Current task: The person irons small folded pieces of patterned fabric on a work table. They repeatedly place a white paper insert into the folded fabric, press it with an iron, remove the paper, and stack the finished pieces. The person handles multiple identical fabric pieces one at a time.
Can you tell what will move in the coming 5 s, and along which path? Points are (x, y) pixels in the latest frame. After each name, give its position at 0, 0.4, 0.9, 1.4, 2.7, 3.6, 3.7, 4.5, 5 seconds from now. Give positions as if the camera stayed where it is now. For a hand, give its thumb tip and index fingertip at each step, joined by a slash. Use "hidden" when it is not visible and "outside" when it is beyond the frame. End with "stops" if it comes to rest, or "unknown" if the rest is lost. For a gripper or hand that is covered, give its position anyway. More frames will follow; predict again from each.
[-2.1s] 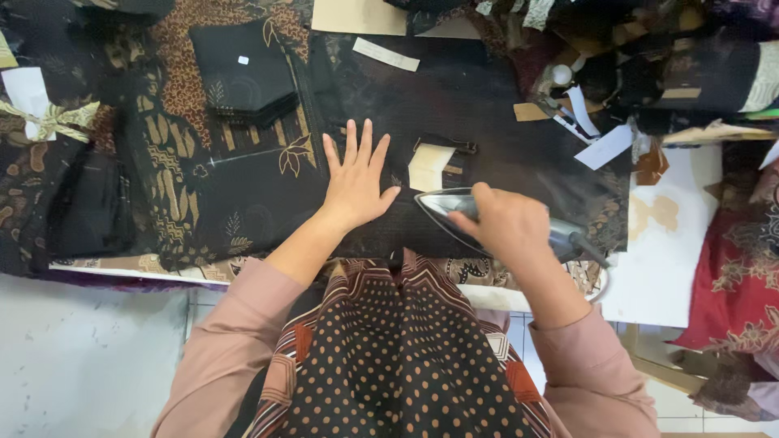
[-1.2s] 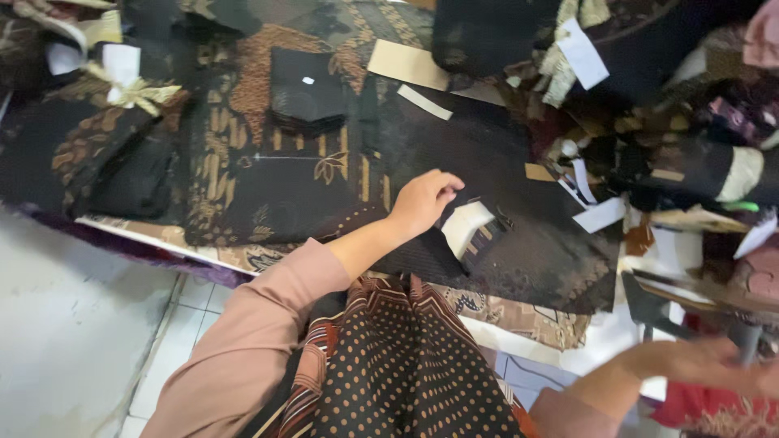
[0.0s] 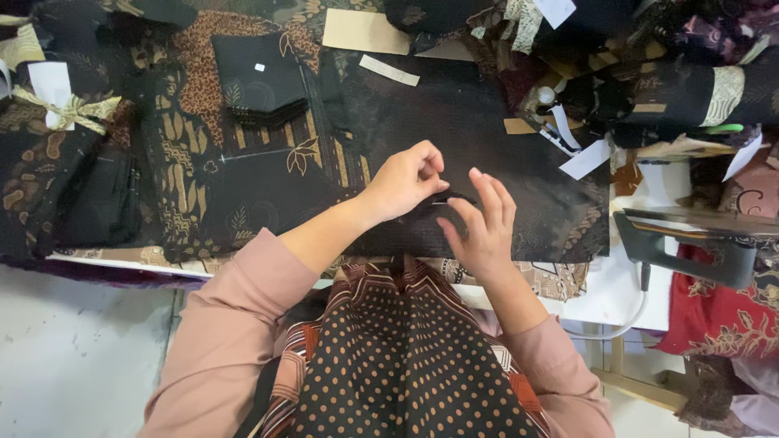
white pentagonal paper insert: hidden (425, 241) (443, 205) (517, 117) (522, 106) stops
black patterned fabric pocket piece: (448, 219) (437, 205) (444, 195) (448, 196) (433, 201) (436, 217) (425, 222) (281, 182) (281, 180)
left hand: (444, 184)/(435, 170) (450, 151)/(443, 137) (435, 243)/(444, 223) (418, 203)/(400, 176) (413, 210)/(413, 179) (406, 232)/(413, 221) (384, 224)/(390, 217) (244, 170)/(216, 148) (239, 166)/(229, 162)
right hand: (439, 216)/(451, 199) (446, 261)/(448, 256) (469, 196)/(469, 187) (526, 184)/(542, 169) (449, 216)/(453, 183) (481, 235)/(476, 228) (470, 220)/(466, 214) (309, 156)/(300, 148) (306, 150)/(300, 133)

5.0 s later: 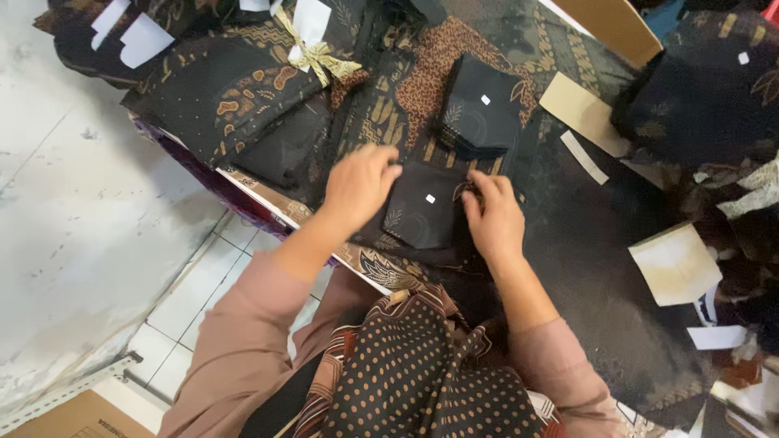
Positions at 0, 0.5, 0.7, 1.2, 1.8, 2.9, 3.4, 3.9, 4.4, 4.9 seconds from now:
left hand: (400, 173)/(393, 163) (409, 170)/(402, 165) (409, 172)/(403, 168) (410, 175)/(403, 170) (409, 172)/(397, 148) (390, 227)/(385, 216) (396, 225)/(387, 225) (396, 226)/(385, 226) (436, 232)/(455, 193) (446, 247)/(469, 206)
right hand: (465, 194)/(470, 176) (472, 187)/(476, 184) (474, 186)/(476, 186) (475, 187)/(478, 187) (448, 195)/(438, 171) (416, 209)/(415, 170) (407, 218)/(412, 174) (404, 219)/(412, 172) (486, 198)/(484, 168) (633, 295)/(644, 277)

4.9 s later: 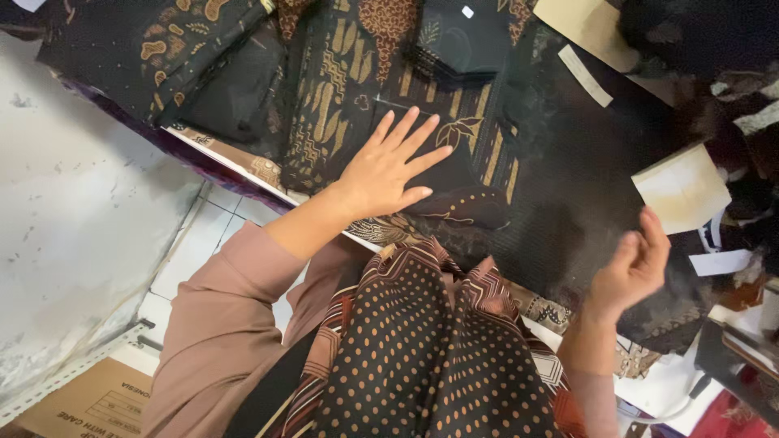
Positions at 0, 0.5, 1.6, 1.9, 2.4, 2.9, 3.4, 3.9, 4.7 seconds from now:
left hand: (428, 196)/(450, 147) (427, 194)/(443, 141) (426, 194)/(442, 136) (416, 180)/(428, 130) (367, 179)/(384, 129) (361, 186)/(362, 169) (355, 194)/(360, 180) (354, 191)/(359, 176) (374, 181)/(388, 140)
right hand: (634, 232)/(648, 211) (451, 130)/(456, 121) (433, 190)/(453, 128) (434, 199)/(453, 126) (436, 207)/(453, 127) (431, 202)/(447, 122) (378, 170)/(373, 118) (370, 179)/(372, 118) (435, 194)/(446, 123)

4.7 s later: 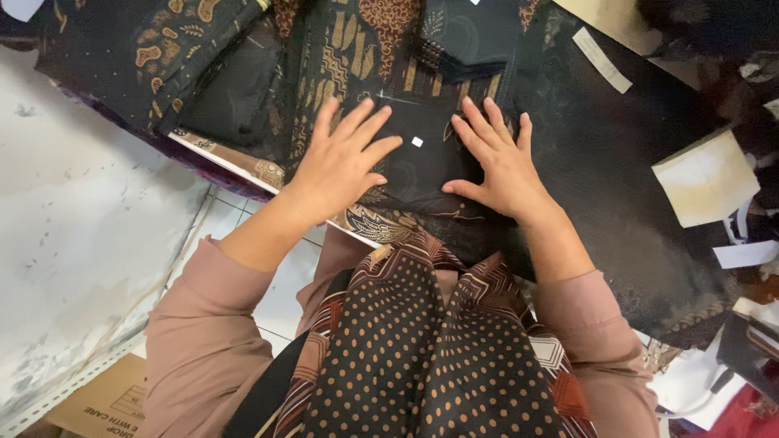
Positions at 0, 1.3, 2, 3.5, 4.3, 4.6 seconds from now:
left hand: (384, 184)/(397, 140) (391, 194)/(391, 145) (395, 168)/(390, 133) (383, 123)/(372, 86) (425, 152)/(450, 116) (426, 157)/(451, 121)
right hand: (447, 193)/(457, 119) (449, 199)/(455, 121) (449, 198)/(457, 119) (570, 234)/(600, 211) (508, 228)/(523, 210) (444, 202)/(440, 178)

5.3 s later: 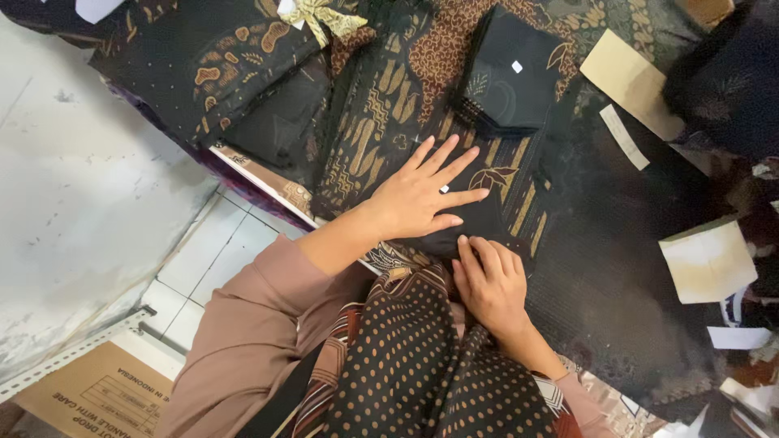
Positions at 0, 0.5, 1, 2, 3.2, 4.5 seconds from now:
black patterned fabric pocket piece: (446, 198) (448, 180) (492, 74) (503, 45) stops
black patterned fabric pocket piece: (736, 85) (736, 85) (736, 85) (736, 85) (569, 261) (574, 268)
left hand: (459, 223)/(489, 192) (428, 151)/(427, 114) (482, 29)/(476, 15) (411, 229)/(422, 201) (560, 287)/(589, 244) (513, 258)/(518, 210)
right hand: (457, 259)/(462, 237) (585, 275)/(608, 259) (590, 305)/(612, 294) outside (602, 267)/(612, 267) (552, 269)/(569, 265)

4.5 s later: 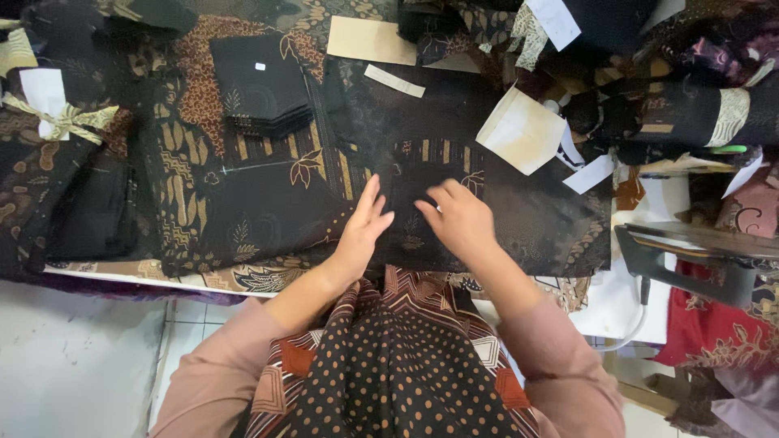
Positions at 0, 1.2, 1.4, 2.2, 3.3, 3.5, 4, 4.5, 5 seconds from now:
white pentagonal paper insert: (521, 130) (520, 118) (518, 111) (466, 194) (442, 190) (441, 192) (433, 190) stops
left hand: (389, 216)/(376, 178) (429, 222)/(422, 192) (435, 196)/(437, 149) (433, 195)/(443, 170) (421, 252)/(425, 220) (428, 202)/(432, 163) (440, 228)/(434, 187) stops
right hand: (420, 206)/(432, 195) (512, 157)/(545, 98) (513, 154)/(540, 94) (408, 258)/(428, 220) (467, 237)/(478, 210) (440, 246)/(451, 216) (435, 251)/(450, 218) (441, 247)/(450, 221) (442, 247)/(451, 220)

